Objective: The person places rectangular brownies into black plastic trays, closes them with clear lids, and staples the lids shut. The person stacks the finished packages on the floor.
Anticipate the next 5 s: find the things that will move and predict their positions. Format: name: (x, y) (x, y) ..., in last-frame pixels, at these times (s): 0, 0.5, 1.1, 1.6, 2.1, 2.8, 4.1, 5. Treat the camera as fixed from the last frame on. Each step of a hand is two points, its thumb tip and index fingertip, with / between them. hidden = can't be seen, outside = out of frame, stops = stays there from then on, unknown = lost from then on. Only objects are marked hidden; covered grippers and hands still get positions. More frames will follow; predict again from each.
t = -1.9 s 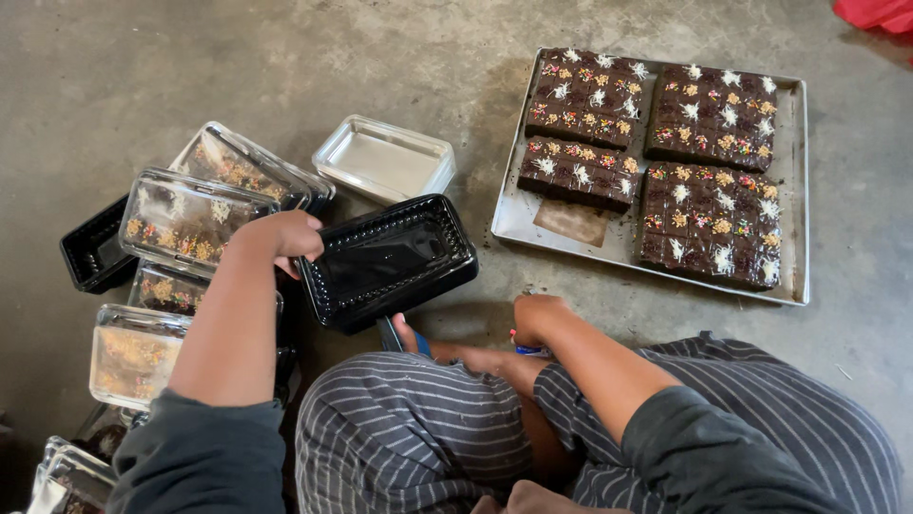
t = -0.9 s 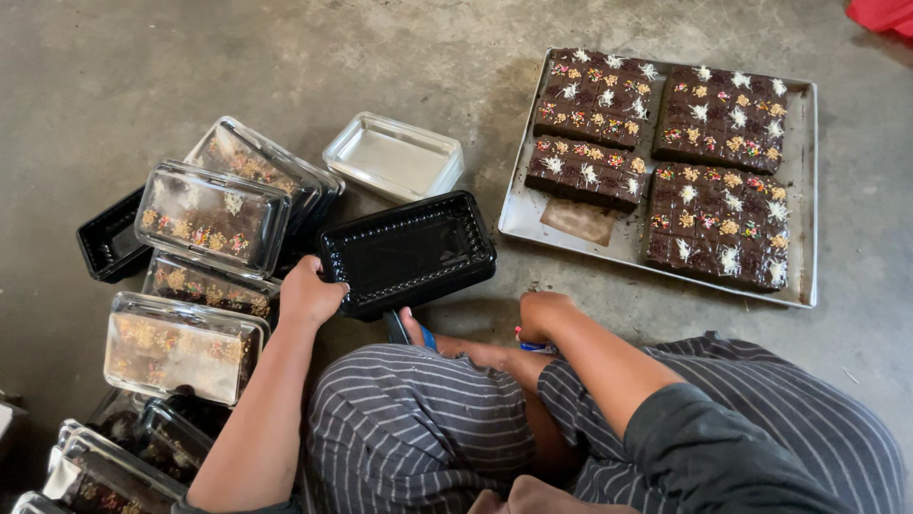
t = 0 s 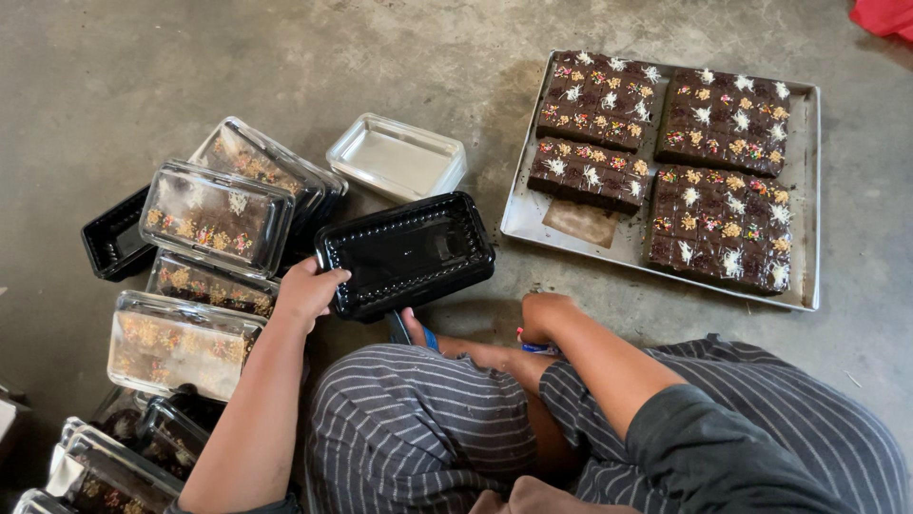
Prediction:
black plastic tray: (405, 254) (392, 254) (342, 154) (423, 145) (411, 126) (415, 122) (402, 136) (539, 177)
rectangular brownie with toppings: (589, 173) (589, 173) (589, 173) (589, 173) (591, 169) (597, 161) (597, 160) (548, 153)
left hand: (347, 274)/(342, 269) (329, 253)/(328, 255) (262, 152)/(250, 150) (351, 176)/(359, 169) (350, 150)/(358, 143) (354, 146)/(362, 137) (351, 149)/(363, 141) (452, 161)/(475, 157)
right hand: (522, 340)/(538, 322) (522, 341)/(539, 323) (521, 341)/(538, 326) (573, 206)/(564, 226) (640, 196)/(603, 203) (646, 187)/(609, 184) (656, 188)/(629, 166) (637, 144)/(581, 125)

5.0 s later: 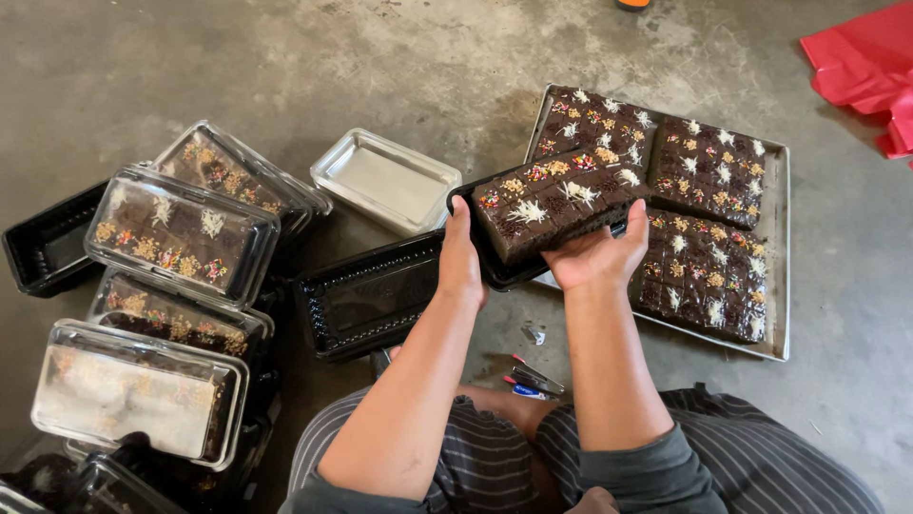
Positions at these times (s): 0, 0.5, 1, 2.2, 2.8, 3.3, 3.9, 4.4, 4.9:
black plastic tray: (539, 221) (535, 216) (526, 191) (381, 119) (263, 127) (274, 126) (306, 123) (334, 129) (310, 133)
rectangular brownie with toppings: (556, 203) (548, 200) (532, 179) (381, 110) (256, 122) (266, 122) (298, 117) (327, 124) (302, 128)
clear plastic lid: (385, 177) (385, 177) (385, 177) (385, 177) (385, 177) (385, 177) (385, 177) (410, 192) (402, 166)
left hand: (453, 198)/(473, 193) (450, 204)/(484, 197) (425, 204)/(466, 189) (269, 197)/(318, 152) (165, 235)/(201, 173) (172, 224)/(205, 167) (214, 205)/(243, 154) (237, 200)/(274, 154) (217, 208)/(251, 162)
right hand: (644, 202)/(586, 175) (629, 182)/(569, 165) (683, 162)/(583, 193) (540, 252)/(533, 238) (430, 335)/(421, 322) (515, 429)/(488, 416) (422, 161)/(428, 140) (430, 167)/(433, 164) (391, 217)/(396, 199)

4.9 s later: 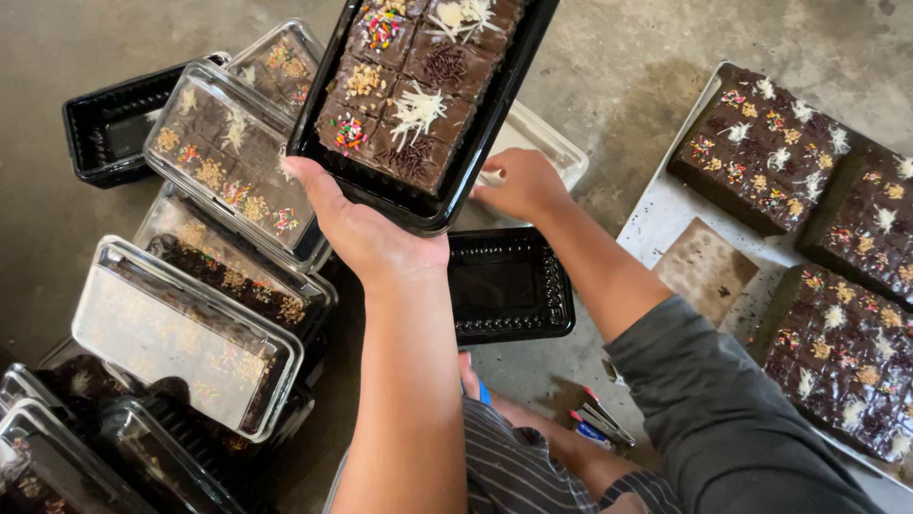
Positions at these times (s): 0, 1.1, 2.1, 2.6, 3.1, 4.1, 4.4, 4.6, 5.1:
black plastic tray: (425, 83) (432, 81) (382, 68) (386, 69) (588, 176) (642, 209) (649, 218) (658, 223) (728, 307)
rectangular brownie with toppings: (419, 77) (426, 76) (377, 64) (386, 60) (590, 168) (647, 203) (654, 213) (665, 219) (734, 307)
clear plastic lid: (525, 148) (526, 150) (493, 160) (740, 305) outside outside outside outside outside
left hand: (290, 165)/(340, 105) (293, 163)/(347, 104) (245, 176)/(298, 102) (251, 184)/(300, 111) (439, 199)/(495, 159) (493, 205)/(556, 186) (500, 208)/(562, 192) (510, 211)/(570, 198) (583, 248)/(648, 250)
right hand: (478, 191)/(487, 169) (485, 185)/(490, 181) (544, 140)/(552, 138) (791, 296)/(790, 267) outside/(903, 425) outside/(719, 462) outside outside outside

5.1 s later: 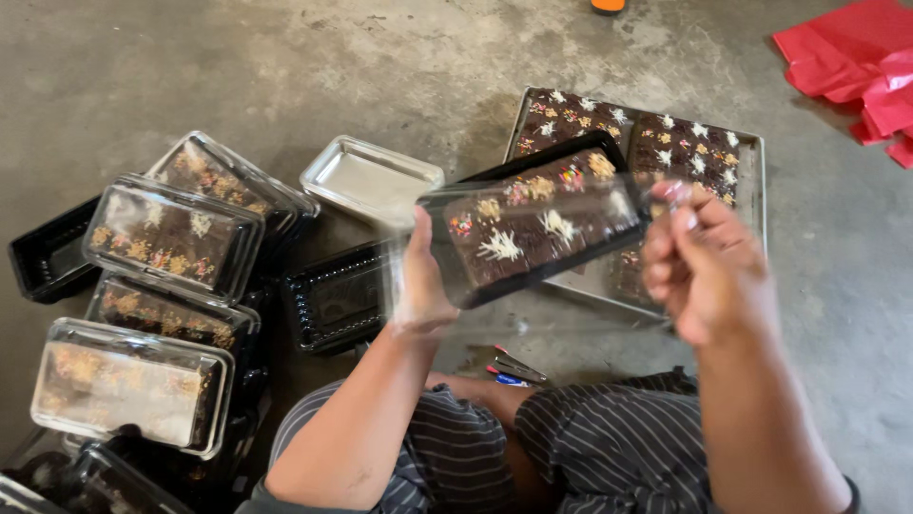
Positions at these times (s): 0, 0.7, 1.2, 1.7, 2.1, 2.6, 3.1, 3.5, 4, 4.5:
black plastic tray: (531, 218) (585, 257) (581, 258) (570, 260) (571, 264) (572, 263) (572, 263) (525, 232) (557, 243) (582, 202)
rectangular brownie with toppings: (534, 217) (586, 257) (582, 258) (573, 260) (572, 264) (572, 265) (572, 266) (525, 231) (556, 241) (587, 195)
clear plastic lid: (528, 257) (599, 254) (584, 256) (571, 257) (571, 263) (572, 262) (572, 263) (525, 231) (557, 242) (584, 197)
left hand: (417, 204)/(472, 200) (456, 219)/(502, 229) (449, 223)/(498, 232) (435, 215)/(482, 208) (459, 216)/(481, 201) (453, 216)/(480, 202) (443, 219)/(474, 211) (396, 211)/(428, 207) (422, 214)/(449, 206) (460, 241)/(461, 213)
right hand: (674, 218)/(655, 202) (726, 197)/(712, 194) (703, 202)/(698, 207) (683, 209)/(685, 205) (685, 206)/(677, 200) (690, 204)/(682, 200) (689, 203)/(683, 198) (649, 229)/(642, 225) (672, 212)/(640, 207) (711, 198)/(674, 189)

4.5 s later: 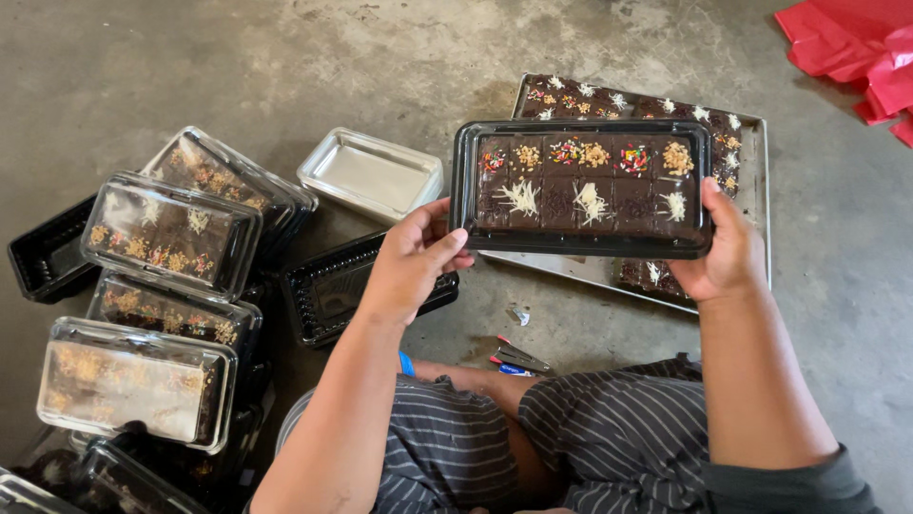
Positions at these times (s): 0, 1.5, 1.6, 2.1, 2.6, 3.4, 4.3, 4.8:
black plastic tray: (581, 190) (553, 224) (553, 224) (533, 239) (547, 242) (550, 270) (536, 259) (521, 230)
rectangular brownie with toppings: (585, 183) (556, 225) (554, 225) (536, 240) (548, 245) (551, 273) (538, 262) (521, 228)
clear plastic lid: (582, 184) (553, 222) (553, 222) (533, 237) (547, 242) (550, 270) (536, 259) (521, 228)
left hand: (458, 232)/(459, 204) (423, 205)/(419, 214) (420, 204)/(419, 215) (386, 192)/(413, 191) (416, 198)/(457, 187) (428, 203)/(470, 199) (410, 203)/(448, 202) (393, 200)/(425, 198)
right hand: (711, 182)/(674, 174) (677, 199)/(644, 182) (676, 201)/(645, 182) (659, 212)/(628, 190) (666, 208)/(647, 172) (664, 199)/(639, 194) (655, 209)/(644, 197) (647, 216)/(636, 200)

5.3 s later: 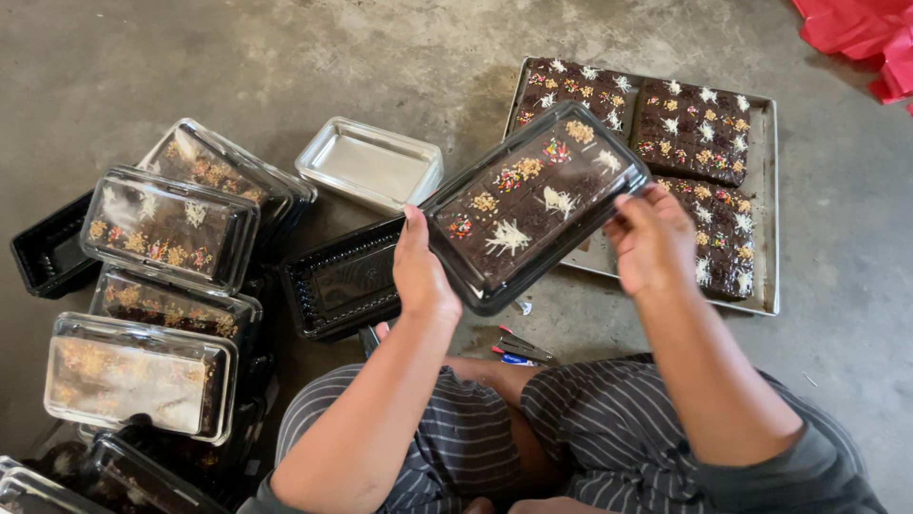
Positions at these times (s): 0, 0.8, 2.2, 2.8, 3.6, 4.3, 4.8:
black plastic tray: (531, 208) (496, 172) (518, 154) (518, 156) (529, 218) (535, 247) (456, 168)
rectangular brownie with toppings: (531, 203) (501, 168) (521, 148) (521, 151) (529, 219) (535, 250) (452, 163)
clear plastic lid: (531, 204) (499, 168) (519, 150) (520, 152) (529, 216) (535, 247) (455, 164)
left hand: (406, 210)/(434, 196) (395, 213)/(414, 183) (408, 205)/(432, 174) (412, 207)/(433, 192) (397, 189)/(419, 191) (406, 195)/(427, 196) (324, 185)/(350, 175)
right hand: (620, 199)/(630, 182) (511, 271)/(505, 254) (514, 268)/(522, 238) (513, 272)/(520, 241) (658, 184)/(651, 186) (665, 180)/(650, 182) (520, 364)/(515, 331)

